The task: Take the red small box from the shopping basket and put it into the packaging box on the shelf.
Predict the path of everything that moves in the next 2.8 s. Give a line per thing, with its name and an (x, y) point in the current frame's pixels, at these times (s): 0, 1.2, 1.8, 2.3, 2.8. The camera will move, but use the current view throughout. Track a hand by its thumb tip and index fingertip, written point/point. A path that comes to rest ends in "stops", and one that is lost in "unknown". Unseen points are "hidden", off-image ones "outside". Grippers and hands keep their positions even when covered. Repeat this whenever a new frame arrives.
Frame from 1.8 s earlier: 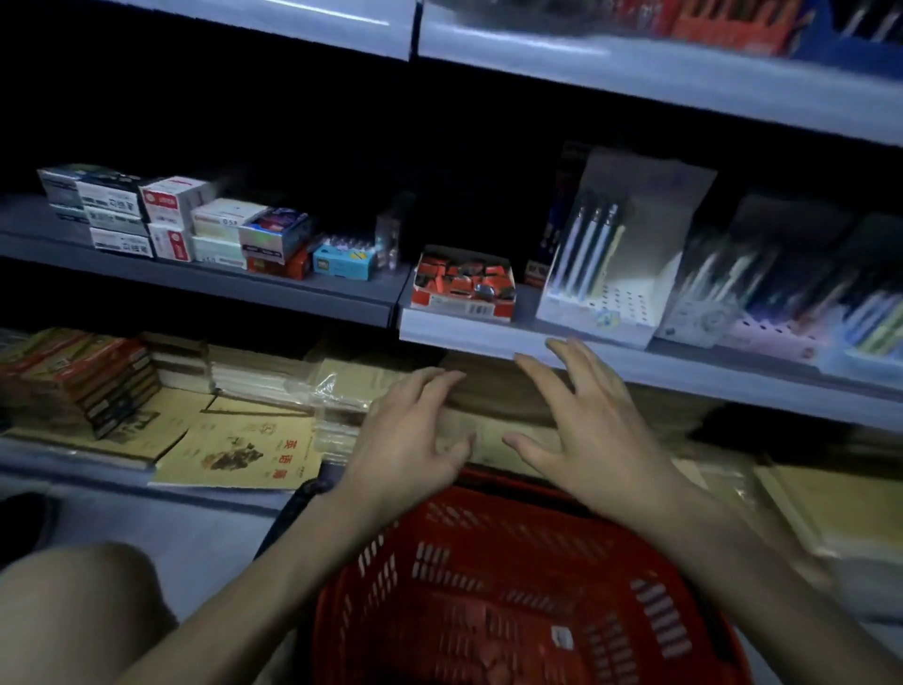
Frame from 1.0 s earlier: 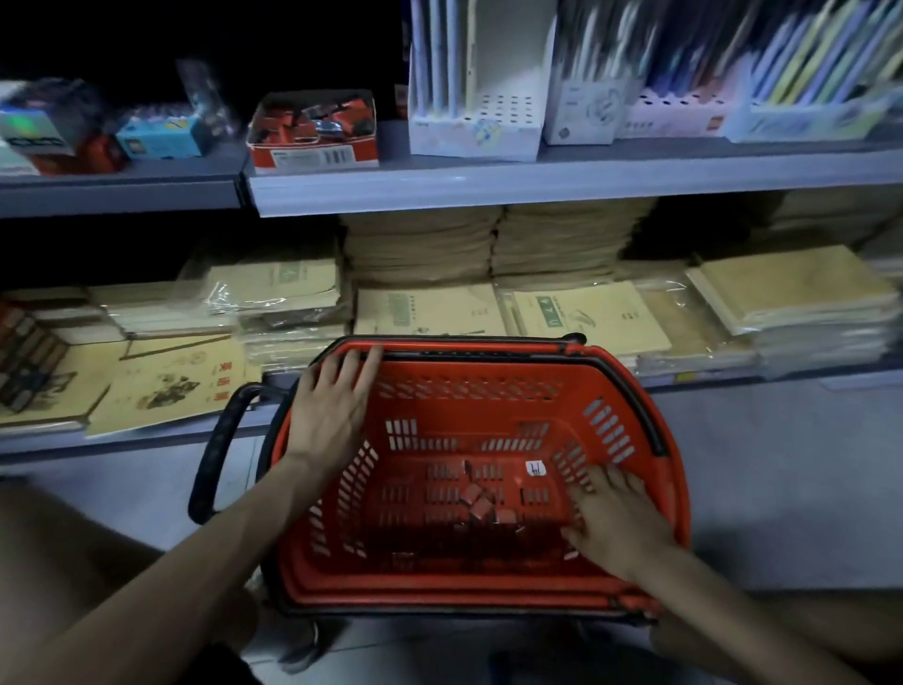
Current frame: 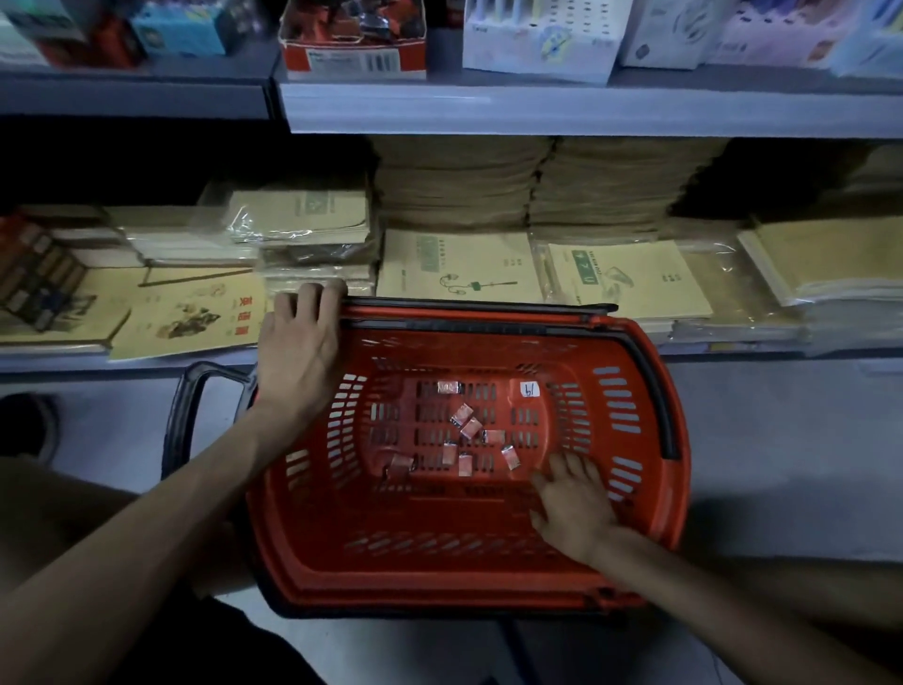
red shopping basket: (466, 455) (465, 433) (465, 429) (471, 452) (481, 465)
handful of small red boxes: (468, 438) (451, 416) (464, 424) (457, 440) (462, 447)
left hand: (321, 350)/(329, 293) (336, 340)/(333, 278) (332, 337)/(336, 277) (342, 329)/(351, 278) (344, 321)/(353, 279)
right hand: (532, 512)/(530, 471) (455, 479)/(439, 473) (463, 485)/(486, 434) (466, 494)/(483, 460) (453, 496)/(469, 476)

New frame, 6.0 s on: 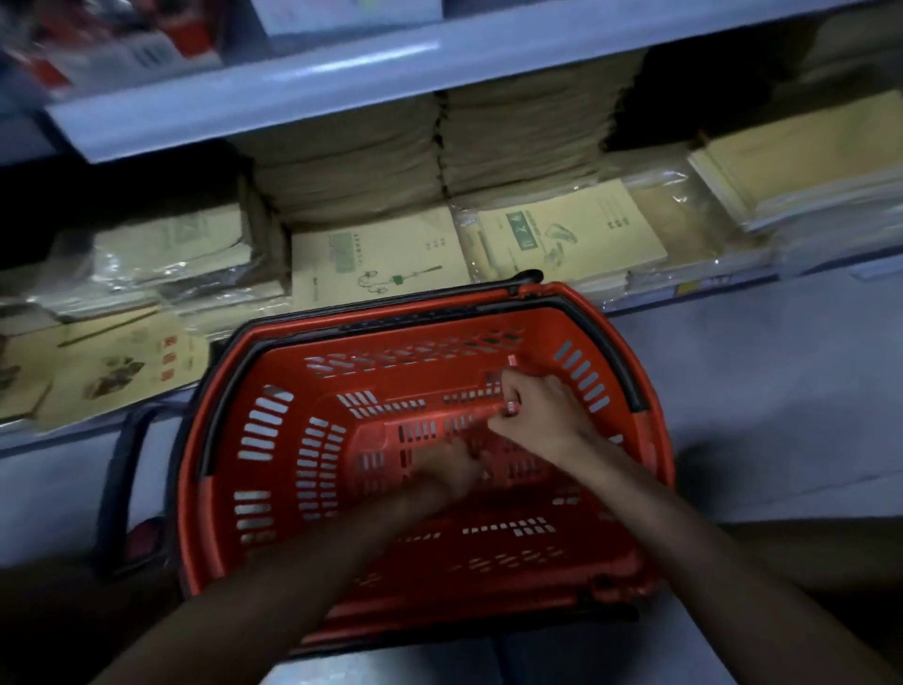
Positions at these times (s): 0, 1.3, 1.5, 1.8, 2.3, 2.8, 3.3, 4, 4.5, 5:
handful of small red boxes: (508, 398) (118, 330) (76, 318) (16, 307) (79, 305) (151, 328) (82, 289) (18, 262) (67, 267) (41, 254)
small red box: hidden (8, 278) outside outside (2, 219) (60, 208) outside (66, 22) hidden hidden
left hand: (481, 453)/(456, 462) (114, 271)/(125, 305) (59, 253)/(77, 272) outside/(15, 235) (11, 225)/(56, 215) (130, 273)/(138, 262) (34, 246)/(61, 241) outside (9, 232)/(32, 228) outside/(16, 203)
right hand: (495, 417)/(521, 407) (74, 355)/(87, 340) outside/(21, 311) outside (12, 215)/outside (56, 199)/(25, 188) outside outside (16, 241)/(17, 240) outside

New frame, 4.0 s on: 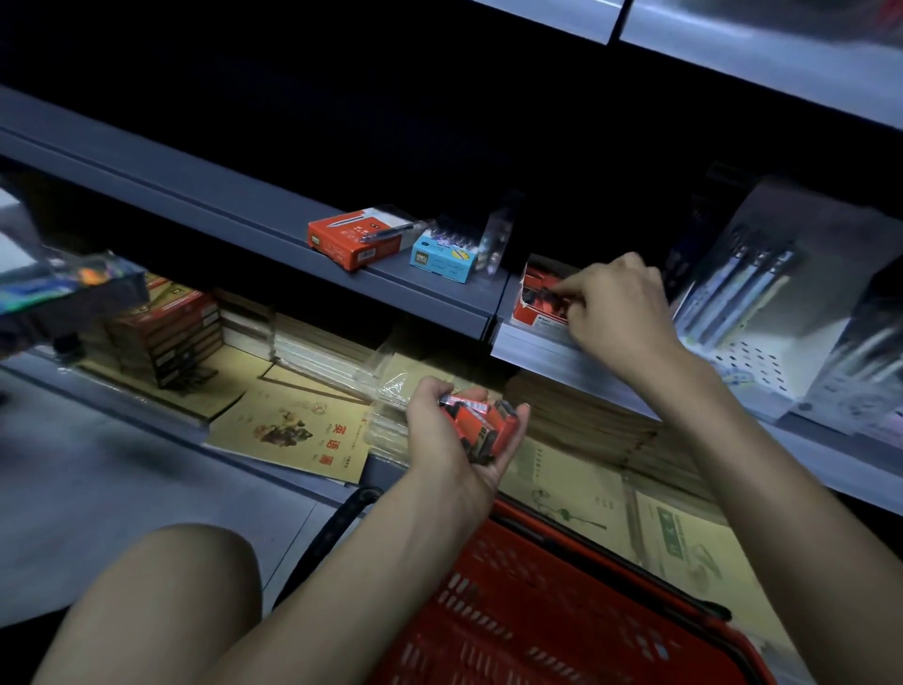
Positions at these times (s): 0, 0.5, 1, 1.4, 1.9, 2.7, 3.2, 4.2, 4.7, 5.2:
red shopping basket: (543, 621) (543, 621) (543, 621) (543, 621) (543, 621) (543, 621) (543, 621) (543, 621) outside outside
handful of small red boxes: (478, 425) (488, 437) (480, 421) (497, 416) (524, 436) (483, 375) (484, 371) (483, 426) (433, 520) (382, 617)
left hand: (467, 377)/(494, 395) (468, 394)/(493, 407) (473, 373)/(501, 392) (489, 339)/(520, 388) (516, 358)/(572, 407) (455, 325)/(511, 343) (460, 323)/(509, 342) (492, 379)/(509, 402) (415, 621)/(371, 652) (429, 648)/outside
right hand: (577, 301)/(554, 282) (513, 430)/(518, 432) (607, 273)/(608, 269) (575, 331)/(554, 328) (534, 403)/(540, 389) (566, 262)/(541, 257) (504, 387)/(504, 363) (587, 377)/(575, 352) outside outside

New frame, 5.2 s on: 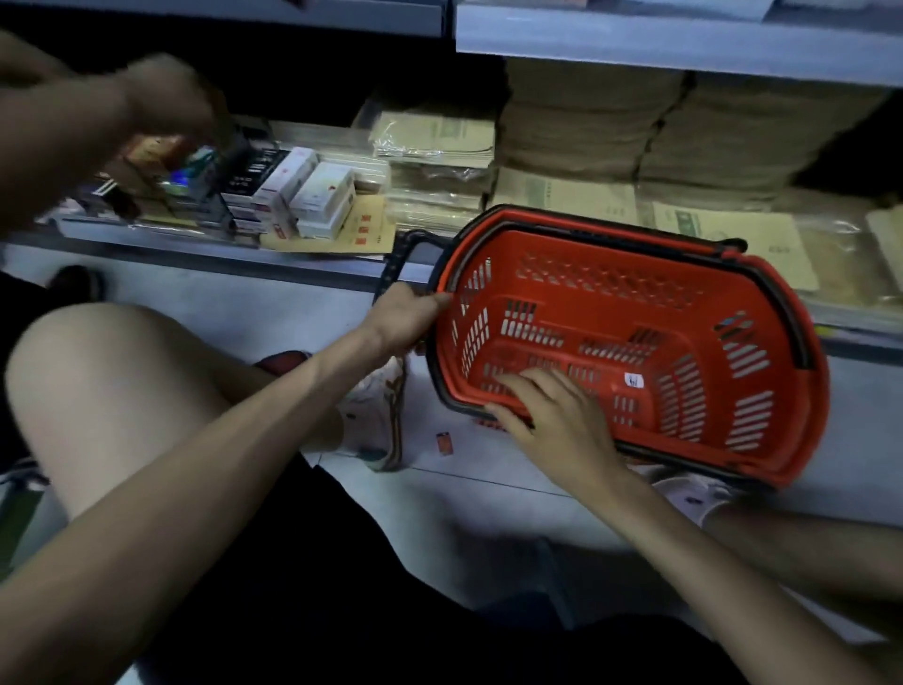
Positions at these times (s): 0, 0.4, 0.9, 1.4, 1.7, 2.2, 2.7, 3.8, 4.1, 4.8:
red shopping basket: (621, 346) (618, 343) (488, 161) stops
handful of small red boxes: (410, 276) (399, 335) (314, 334) (280, 298) (283, 206) (456, 20) (475, 3) outside outside outside
small red box: (444, 443) (444, 443) (437, 437) (363, 425) (347, 318) outside outside hidden hidden hidden
left hand: (453, 296)/(438, 325) (414, 304)/(419, 331) (310, 303)/(311, 314) (270, 264)/(276, 275) (274, 162)/(275, 176) outside outside outside outside outside
right hand: (496, 400)/(504, 380) (446, 483)/(436, 483) (447, 454)/(437, 437) (375, 450)/(362, 411) (358, 327)/(340, 304) outside outside outside outside outside

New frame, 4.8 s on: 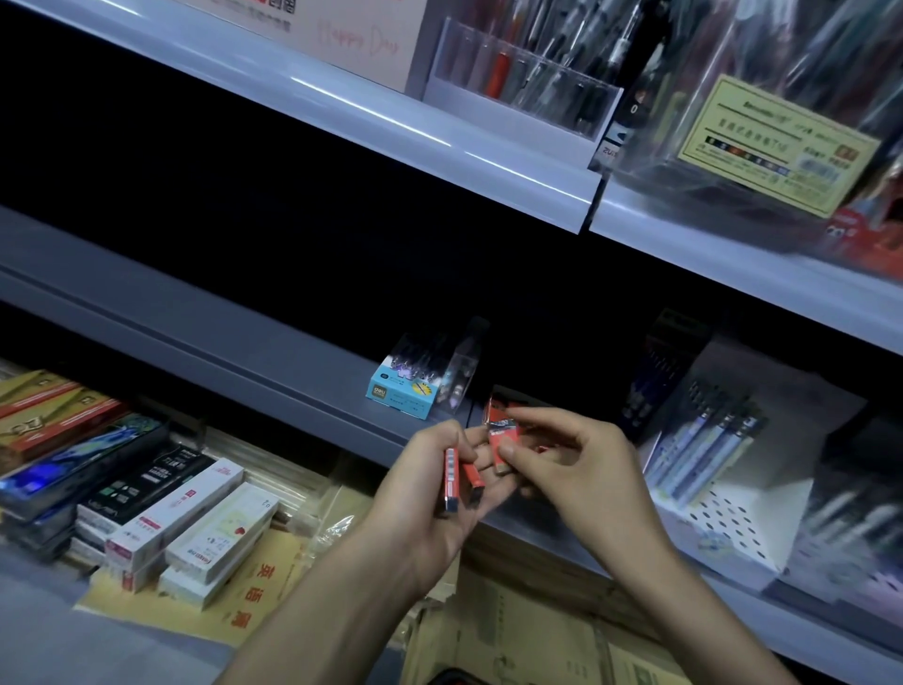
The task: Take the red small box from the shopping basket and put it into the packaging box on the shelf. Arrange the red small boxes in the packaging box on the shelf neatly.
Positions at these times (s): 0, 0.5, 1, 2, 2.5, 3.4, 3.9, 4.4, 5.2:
red shopping basket: (454, 678) (454, 678) (454, 678) (454, 678) (454, 678) (454, 678) outside outside outside
small red box: (502, 442) (530, 435) hidden hidden hidden hidden hidden hidden hidden
left hand: (470, 460)/(519, 435) (474, 451)/(493, 434) (465, 418)/(483, 400) (470, 447)/(486, 419) (468, 412)/(487, 394) outside outside outside outside
right hand: (503, 447)/(506, 413) (546, 430)/(533, 419) (461, 456)/(461, 441) (593, 431)/(564, 404) (534, 444)/(529, 424) outside outside outside outside

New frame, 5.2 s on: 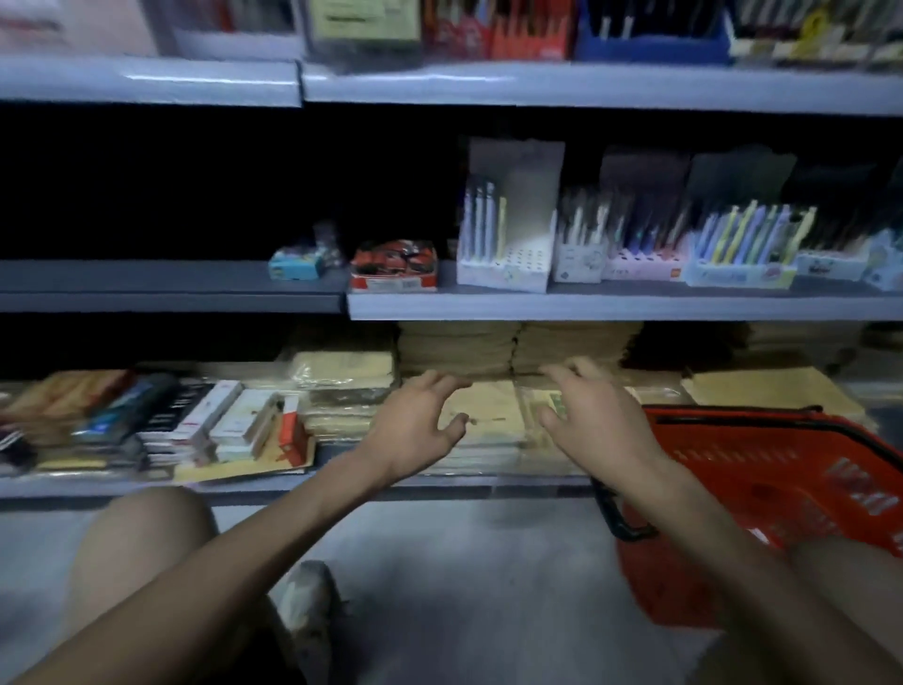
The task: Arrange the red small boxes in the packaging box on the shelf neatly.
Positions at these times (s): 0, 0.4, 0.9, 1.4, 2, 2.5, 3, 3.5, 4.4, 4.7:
left hand: (464, 416)/(464, 383) (334, 379)/(336, 347) (327, 297)/(319, 267) (367, 285)/(363, 279) (374, 278)/(369, 280) (344, 250)/(355, 255) (347, 248)/(350, 250) (365, 253)/(356, 247) (370, 273)/(371, 275) (371, 275)/(372, 273)
right hand: (541, 403)/(545, 372) (369, 337)/(371, 303) (383, 279)/(383, 256) (417, 279)/(412, 259) (392, 241)/(387, 236) (384, 237)/(379, 233) (372, 248)/(374, 237) (417, 255)/(405, 250) (428, 283)/(420, 273) (441, 277)/(418, 268)

